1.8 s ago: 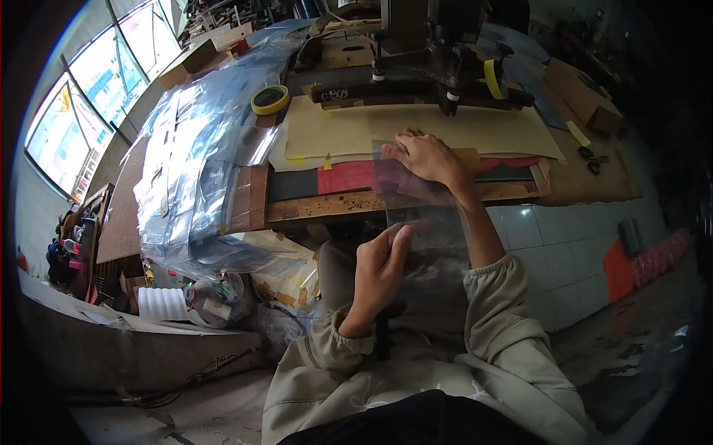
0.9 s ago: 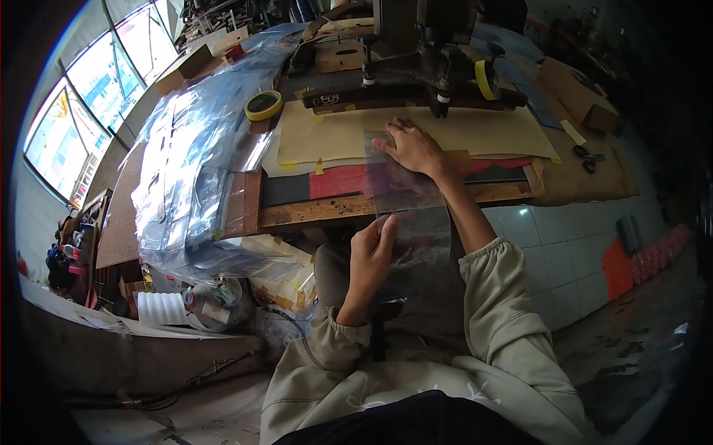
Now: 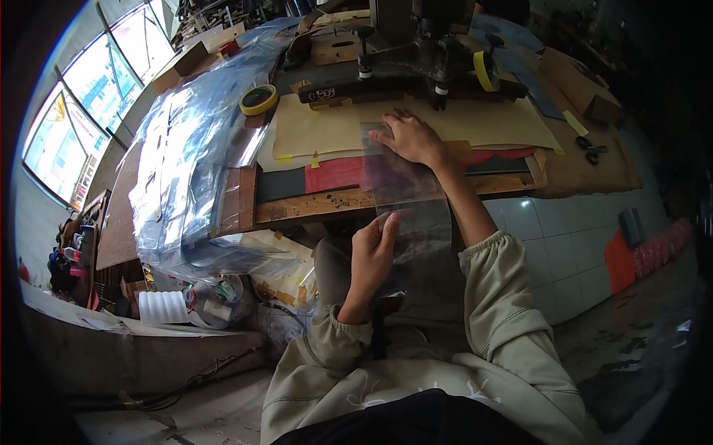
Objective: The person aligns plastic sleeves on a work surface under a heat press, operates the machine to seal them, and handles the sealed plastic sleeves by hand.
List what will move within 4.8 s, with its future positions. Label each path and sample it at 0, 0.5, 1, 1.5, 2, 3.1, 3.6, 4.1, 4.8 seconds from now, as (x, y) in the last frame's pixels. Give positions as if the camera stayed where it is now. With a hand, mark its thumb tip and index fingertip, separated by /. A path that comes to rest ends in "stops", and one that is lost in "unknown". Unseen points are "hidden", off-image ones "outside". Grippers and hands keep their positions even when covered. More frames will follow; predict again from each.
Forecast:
clear plastic sleeve: (407, 198) (407, 198) (404, 199) (403, 198) (395, 190) stops
left hand: (394, 214)/(407, 211) (394, 215)/(407, 213) (390, 216)/(403, 213) (389, 223)/(382, 240) (387, 203)/(382, 188) (400, 200)/(397, 185) (400, 200)/(397, 184) (400, 200)/(396, 184) (395, 234)/(391, 228)
right hand: (370, 134)/(387, 117) (370, 135)/(387, 119) (370, 135)/(387, 119) (371, 133)/(387, 113) (390, 191)/(394, 162) (405, 190)/(399, 164) (405, 190)/(399, 165) (404, 190)/(399, 164) (388, 190)/(394, 164)

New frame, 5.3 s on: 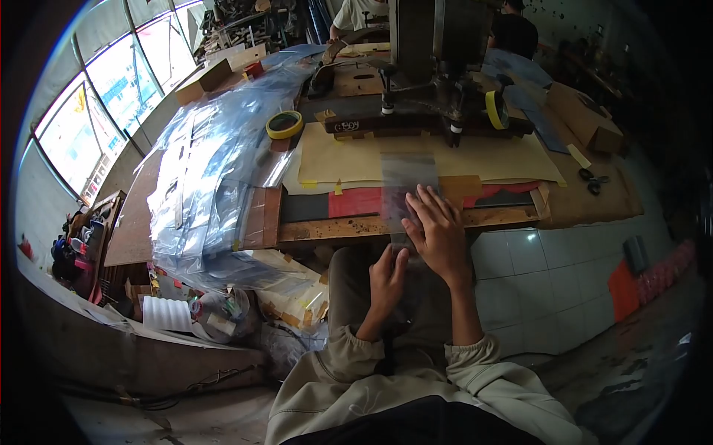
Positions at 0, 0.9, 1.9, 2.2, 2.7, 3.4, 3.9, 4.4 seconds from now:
clear plastic sleeve: (412, 217) (423, 241) (436, 246) (460, 258) (424, 243) stops
left hand: (405, 250)/(404, 252) (413, 306)/(415, 304) (416, 311)/(410, 306) (424, 344)/(421, 333) (417, 303)/(411, 302) (421, 305)/(416, 303) (410, 289)/(411, 295) (415, 293)/(412, 297)
right hand: (404, 221)/(413, 196) (440, 278)/(438, 240) (492, 220)/(493, 215) (542, 185)/(542, 175) (418, 154)/(410, 145) (418, 158)/(413, 152) (426, 221)/(421, 210) (382, 201)/(405, 179)

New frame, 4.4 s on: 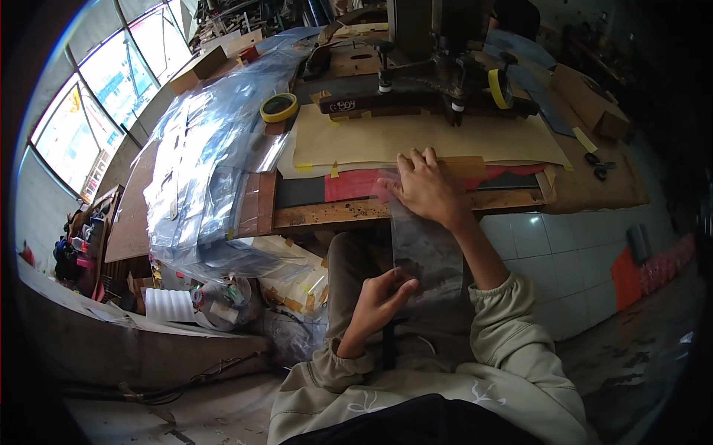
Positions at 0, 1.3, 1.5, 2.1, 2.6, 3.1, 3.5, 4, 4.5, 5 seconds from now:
clear plastic sleeve: (424, 228) (418, 203) (418, 202) (418, 201) (419, 203) (418, 206) (409, 200) stops
left hand: (415, 281)/(412, 284) (403, 231)/(404, 240) (404, 230)/(402, 238) (404, 225)/(403, 234) (403, 226)/(404, 234) (396, 233)/(388, 235) (397, 187)/(393, 177) (398, 196)/(398, 185) stops
right hand: (380, 183)/(404, 160) (373, 154)/(396, 132) (374, 153)/(395, 132) (373, 151)/(394, 130) (372, 152)/(394, 130) (374, 155)/(397, 126) (396, 200)/(409, 170) stops

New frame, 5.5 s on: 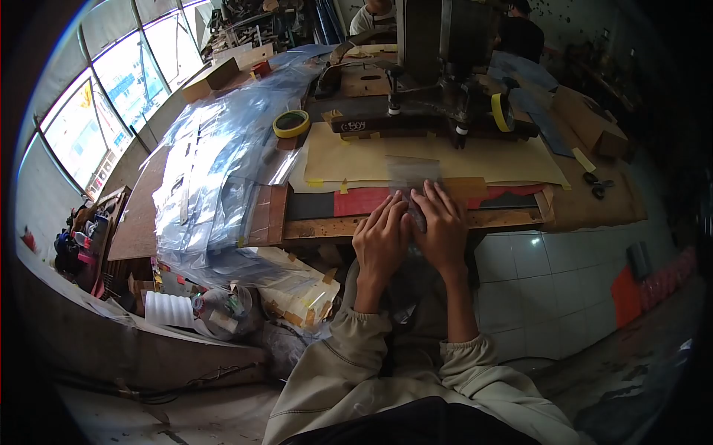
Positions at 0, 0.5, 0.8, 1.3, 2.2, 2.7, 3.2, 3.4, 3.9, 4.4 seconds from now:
clear plastic sleeve: (414, 221) (414, 221) (414, 220) (414, 225) (433, 264) (427, 258) (418, 241) (414, 240) (425, 237) (422, 247)
left hand: (404, 214)/(404, 204) (404, 214)/(403, 203) (394, 219)/(396, 208) (407, 264)/(404, 259) (419, 326)/(418, 327) (408, 329)/(411, 334) (402, 336)/(402, 337) (398, 343)/(397, 340) (391, 343)/(390, 339) (406, 302)/(406, 303)
right hand: (407, 214)/(418, 191) (406, 214)/(418, 191) (407, 213)/(418, 191) (407, 212)/(418, 191) (417, 175)/(415, 155) (413, 162)/(413, 154) (409, 102)/(408, 98) (405, 95)/(407, 90) (421, 59)/(422, 61) (409, 204)/(428, 179)

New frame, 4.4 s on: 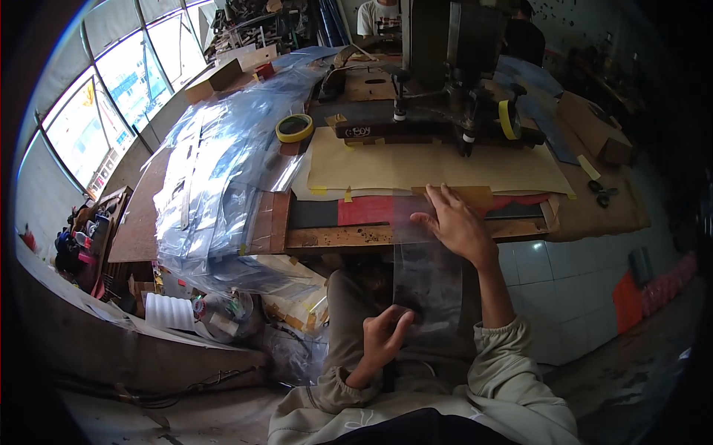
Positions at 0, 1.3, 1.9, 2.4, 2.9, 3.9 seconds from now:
clear plastic sleeve: (427, 258) (429, 248) (429, 245) (426, 243) stops
left hand: (410, 313)/(410, 314) (414, 266)/(414, 272) (414, 265)/(416, 272) (402, 273)/(411, 273) (395, 301)/(395, 298) (389, 306)/(390, 299)
right hand: (414, 214)/(434, 188) (401, 179)/(423, 165) (402, 180)/(423, 165) (452, 208)/(460, 184) (453, 321)/(444, 323) (453, 322)/(443, 325)

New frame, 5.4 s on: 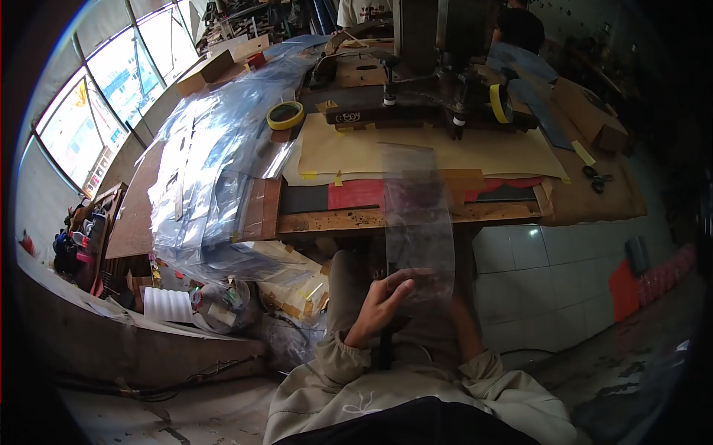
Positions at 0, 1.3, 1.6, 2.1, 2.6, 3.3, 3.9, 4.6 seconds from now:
clear plastic sleeve: (419, 227) (418, 256) (417, 254) (417, 258) (416, 255) (420, 254) (422, 226) (421, 235)
left hand: (412, 282)/(422, 273) (413, 340)/(425, 336) (413, 338)/(425, 333) (412, 335)/(426, 331) (410, 334)/(422, 331) (412, 328)/(424, 326) (410, 250)/(424, 252) (418, 288)/(433, 289)
right hand: (435, 274)/(424, 278) (404, 157)/(401, 141) (402, 152)/(394, 141) (398, 188)/(400, 179) (403, 146)/(391, 131) (375, 197)/(395, 166) (378, 160)/(392, 152) (384, 168)/(395, 145)

